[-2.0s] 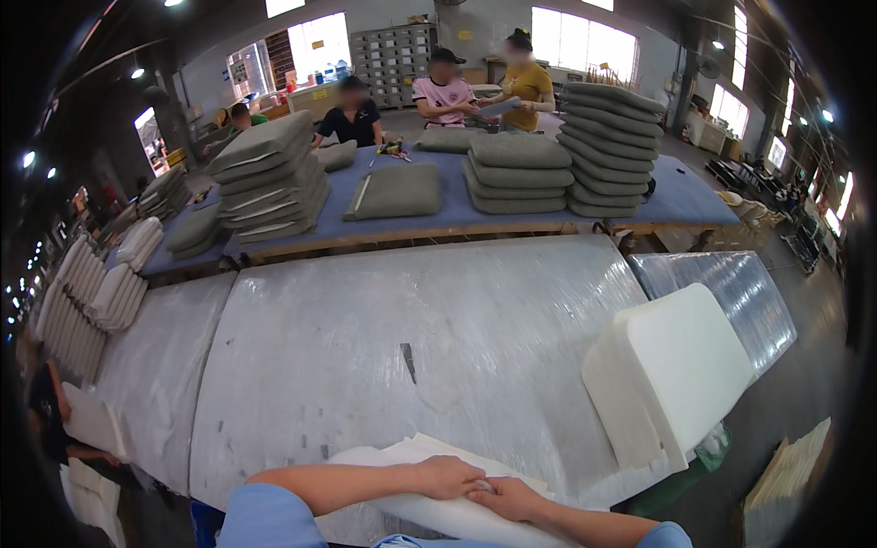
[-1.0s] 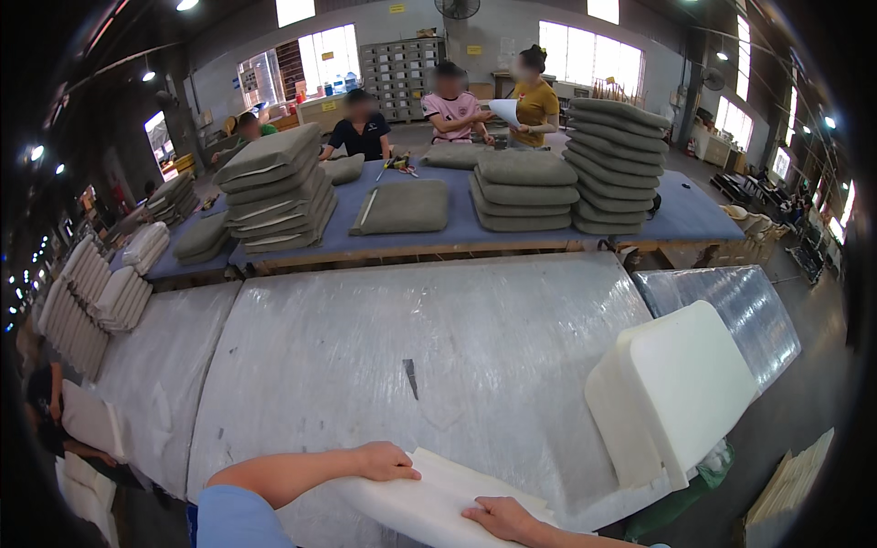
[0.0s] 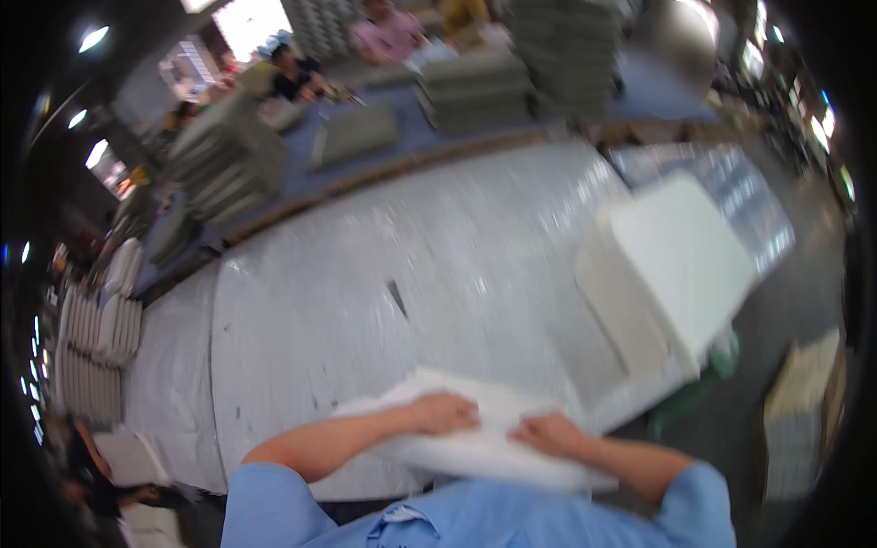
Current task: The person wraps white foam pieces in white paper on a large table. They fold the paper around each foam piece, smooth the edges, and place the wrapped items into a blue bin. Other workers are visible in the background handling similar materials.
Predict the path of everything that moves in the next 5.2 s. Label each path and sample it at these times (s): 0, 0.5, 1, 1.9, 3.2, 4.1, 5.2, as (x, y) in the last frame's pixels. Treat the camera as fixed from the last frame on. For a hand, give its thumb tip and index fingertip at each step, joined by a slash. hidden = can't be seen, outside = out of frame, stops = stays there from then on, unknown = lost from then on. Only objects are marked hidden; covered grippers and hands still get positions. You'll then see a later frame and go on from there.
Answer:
white foam cushion with white wrapping sheet: (473, 436) (494, 437) (471, 434) (460, 420) (469, 375) (485, 398) (479, 402)
left hand: (477, 423)/(471, 414) (471, 426)/(454, 427) (476, 425)/(464, 422) (336, 419)/(350, 421) (729, 504)/(759, 466) (547, 413)/(529, 392) (530, 433)/(466, 430)
right hand: (508, 435)/(527, 441) (544, 449)/(560, 450) (489, 435)/(509, 438) (492, 411)/(512, 421) (487, 354)/(492, 376) (483, 366)/(487, 387) (509, 421)/(519, 421)

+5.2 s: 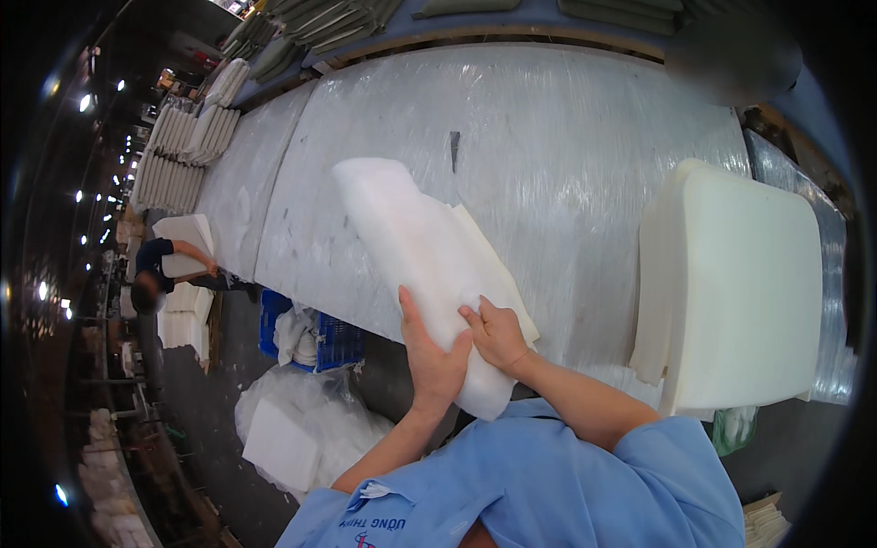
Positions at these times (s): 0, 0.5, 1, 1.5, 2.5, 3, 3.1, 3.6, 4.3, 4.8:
left hand: (464, 334)/(402, 290) (449, 343)/(390, 305) (454, 328)/(393, 291) (445, 315)/(391, 276) (431, 278)/(383, 244) (413, 243)/(380, 212) (413, 241)/(383, 208) (409, 241)/(376, 206) (382, 218)/(366, 194) (379, 212)/(363, 189)
right hand: (462, 312)/(477, 319) (535, 311)/(540, 314) (496, 299)/(506, 306) (437, 252)/(453, 263) (413, 218)/(428, 235) (424, 233)/(440, 240) (441, 235)/(453, 238) (435, 189)/(433, 217) (422, 214)/(433, 226) (382, 183)/(395, 179)

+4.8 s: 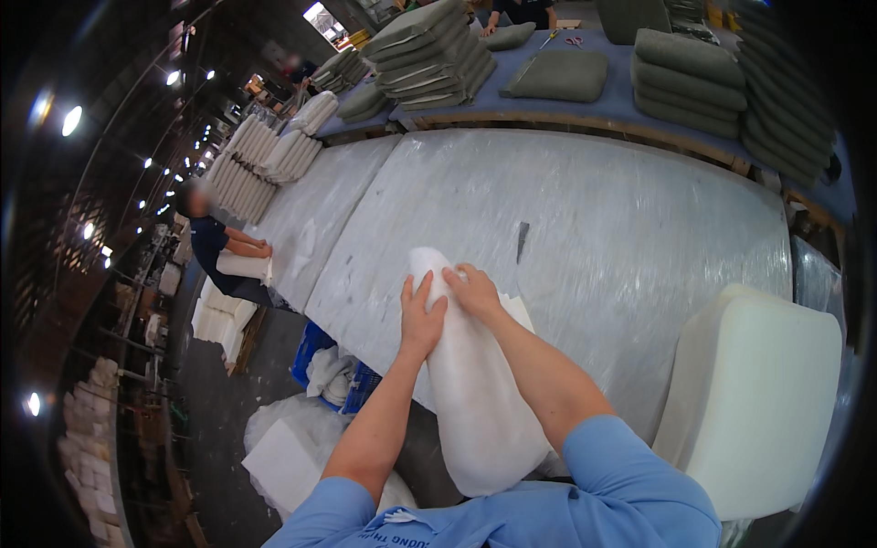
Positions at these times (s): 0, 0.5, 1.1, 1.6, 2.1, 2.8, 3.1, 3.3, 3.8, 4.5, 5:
white foam cushion with white wrapping sheet: (474, 377) (471, 384) (472, 385) (473, 387) (473, 390) (481, 387) (483, 389) (483, 392) (486, 385) (483, 387) (489, 382)
left hand: (442, 299)/(431, 273) (421, 295)/(422, 280) (425, 288)/(424, 273) (421, 287)/(420, 274) (425, 289)/(423, 275) (432, 281)/(430, 267) (433, 280)/(429, 266) (430, 283)/(427, 269) (437, 278)/(431, 262) (430, 279)/(427, 264) (408, 318)/(406, 313)
right hand: (449, 270)/(461, 267) (487, 314)/(493, 318) (477, 305)/(484, 310) (476, 303)/(481, 303) (473, 308)/(476, 313) (479, 315)/(486, 318) (466, 320)/(465, 313) (479, 330)/(474, 321) (480, 368)/(477, 351) (505, 360)/(503, 343) (523, 347)/(520, 341)

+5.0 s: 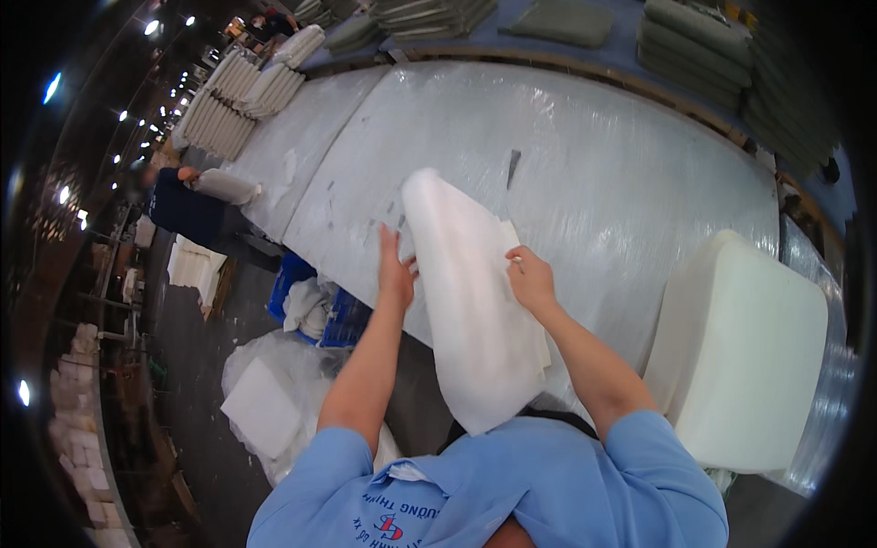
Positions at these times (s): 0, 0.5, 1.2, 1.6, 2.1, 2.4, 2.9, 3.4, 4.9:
white foam cushion with white wrapping sheet: (476, 301) (465, 302) (462, 298) (450, 296) (450, 276) (440, 279) (441, 277) (454, 287) (430, 289)
left hand: (392, 231)/(389, 228) (461, 349)/(480, 330) (397, 269)/(411, 228) (392, 236)/(400, 204) (412, 220)/(410, 177) (396, 216)/(410, 196) (391, 208)/(404, 201) (384, 173)/(397, 178) (392, 290)/(359, 193)
right hand: (512, 265)/(509, 260) (499, 321)/(496, 308) (461, 265)/(461, 249) (478, 283)/(483, 271) (424, 173)/(432, 201) (416, 209)/(429, 214) (458, 236)/(457, 223) (381, 239)/(422, 227) (408, 219)/(416, 235)

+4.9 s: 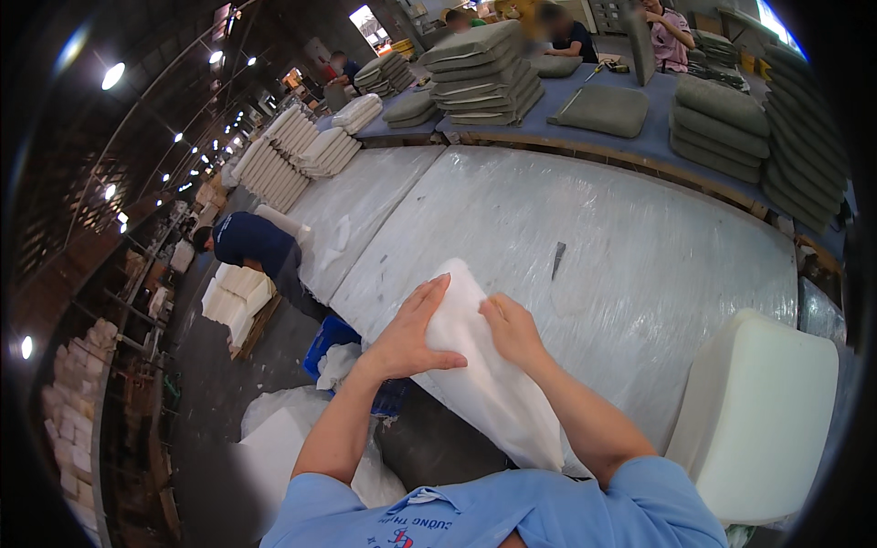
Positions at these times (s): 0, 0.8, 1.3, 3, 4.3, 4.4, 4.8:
white foam cushion with white wrapping sheet: (493, 367) (484, 384) (517, 389) (543, 406) (525, 401) (521, 395) (508, 391)
left hand: (464, 365)/(443, 277) (448, 376)/(420, 293) (523, 426)/(498, 340) (512, 434)/(509, 400) (452, 388)/(450, 348) (452, 386)/(462, 346) (493, 390)/(499, 370)
right hand: (481, 305)/(483, 319) (443, 300)/(447, 311) (534, 342)/(536, 347) (562, 439)/(567, 436) (488, 349)/(481, 342) (507, 339)/(503, 332) (577, 373)/(617, 366)

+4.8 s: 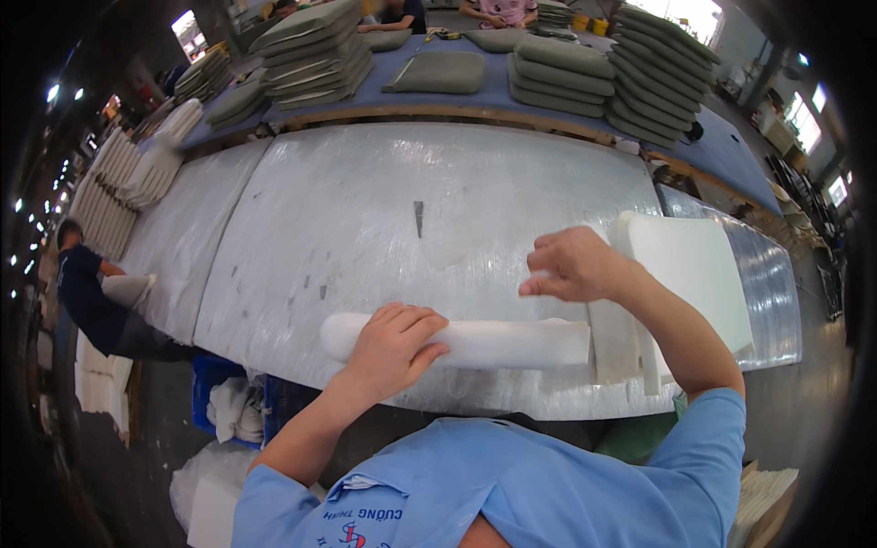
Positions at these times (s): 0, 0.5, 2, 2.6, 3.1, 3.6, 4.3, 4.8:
left hand: (442, 348)/(440, 326) (442, 320)/(434, 317) (453, 337)/(427, 309) (506, 376)/(476, 331) (501, 385)/(474, 335) (504, 384)/(470, 331) (465, 356)/(423, 306) (474, 355)/(440, 304)
right hand: (523, 295)/(553, 278) (542, 314)/(556, 300) (496, 327)/(497, 343) (502, 365)/(512, 367) (481, 351)/(487, 361) (476, 346)/(478, 361) (468, 316)/(464, 335) (451, 312)/(449, 335)

